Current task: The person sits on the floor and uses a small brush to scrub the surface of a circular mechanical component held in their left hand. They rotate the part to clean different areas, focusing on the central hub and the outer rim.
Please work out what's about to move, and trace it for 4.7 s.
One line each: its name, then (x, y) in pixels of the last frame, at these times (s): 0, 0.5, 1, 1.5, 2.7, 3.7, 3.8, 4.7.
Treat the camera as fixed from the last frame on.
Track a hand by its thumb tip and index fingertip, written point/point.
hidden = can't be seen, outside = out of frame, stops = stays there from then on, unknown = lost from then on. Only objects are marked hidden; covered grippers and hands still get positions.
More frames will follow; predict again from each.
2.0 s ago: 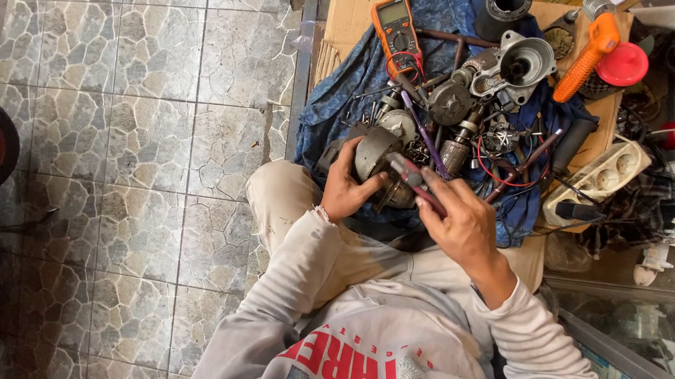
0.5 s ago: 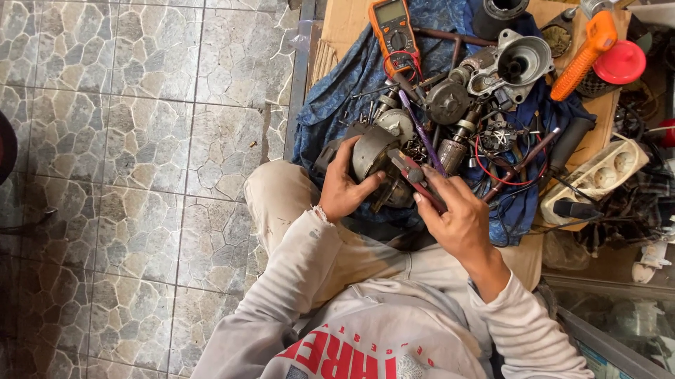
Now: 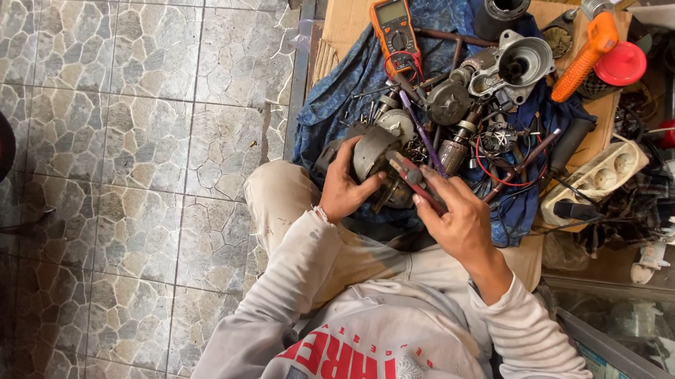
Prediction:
left hand: (385, 174)/(368, 137) (385, 174)/(368, 136) (381, 176)/(351, 149) (384, 173)/(361, 134) stops

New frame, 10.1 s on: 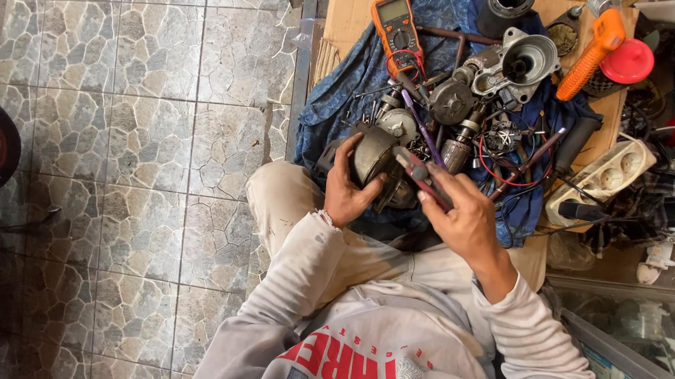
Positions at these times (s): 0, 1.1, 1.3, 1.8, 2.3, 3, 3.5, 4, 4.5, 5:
red-handled scraping tool: (421, 175) (415, 178) (409, 183) (408, 184) (418, 174) (407, 186) (413, 181) (418, 177) (421, 172) (411, 183)

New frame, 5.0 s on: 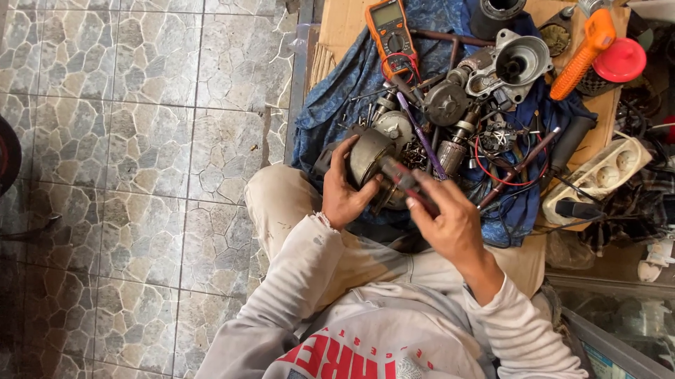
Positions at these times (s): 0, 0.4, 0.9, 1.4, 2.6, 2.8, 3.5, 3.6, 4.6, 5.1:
red-handled scraping tool: (408, 184) (416, 178) (407, 185) (402, 189) (429, 181) (435, 178) (426, 185) (421, 190) (429, 189) (421, 199)
left hand: (379, 176)/(354, 135) (381, 176)/(356, 135) (380, 177)/(356, 135) (377, 176)/(355, 134) (376, 159)/(384, 132) (381, 158)/(380, 129) stops
right hand: (409, 203)/(412, 174) (414, 196)/(420, 170) (410, 203)/(412, 177) (408, 206)/(407, 180) (427, 189)/(435, 171) (427, 187)/(437, 166) (424, 194)/(429, 174) (419, 200)/(424, 179) (423, 199)/(432, 179) (420, 205)/(427, 186)

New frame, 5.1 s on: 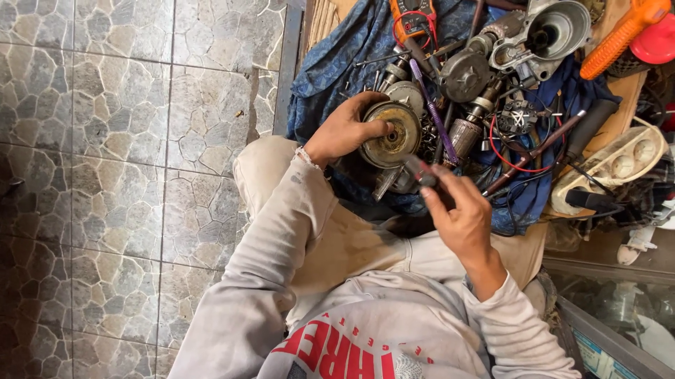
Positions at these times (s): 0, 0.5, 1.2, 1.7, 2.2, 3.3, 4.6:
red-handled scraping tool: (428, 181) (430, 181) (433, 179) (435, 174) (440, 170) (425, 176) (434, 164)
left hand: (392, 130)/(391, 102) (393, 129)/(391, 101) (401, 130)/(394, 100) (403, 128)/(380, 100) (405, 131)/(383, 114) (396, 124)/(370, 116) (390, 113)/(371, 118)
right hand: (426, 188)/(436, 167) (424, 191)/(434, 170) (425, 193)/(438, 176) (424, 181)/(434, 161) (427, 177)/(436, 154) (413, 182)/(419, 157) (423, 171)/(431, 145)

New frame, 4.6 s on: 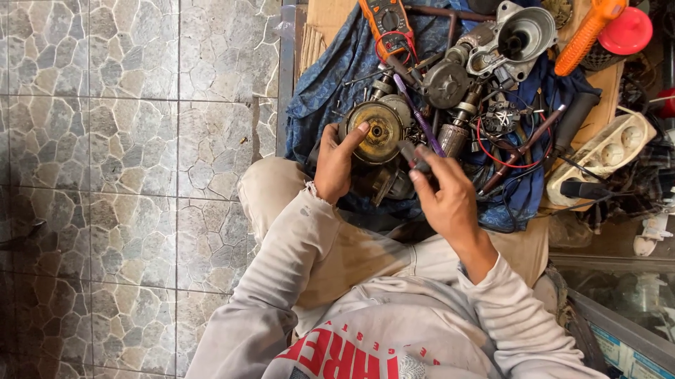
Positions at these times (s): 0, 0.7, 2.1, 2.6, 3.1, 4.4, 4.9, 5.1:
red-handled scraping tool: (422, 166) (410, 177) (417, 177) (422, 170) stops
left hand: (374, 122)/(358, 128) (372, 121)/(357, 128) (369, 131)/(354, 136) (369, 134)/(354, 138) (373, 132)/(357, 136) (380, 139)/(358, 136) (387, 143)/(362, 138) (388, 143)/(363, 139)
right hand: (412, 174)/(417, 149) (404, 184)/(404, 159) (409, 183)/(410, 158) (413, 178)/(416, 154) (415, 176)/(419, 151) (414, 182)/(413, 158) stops

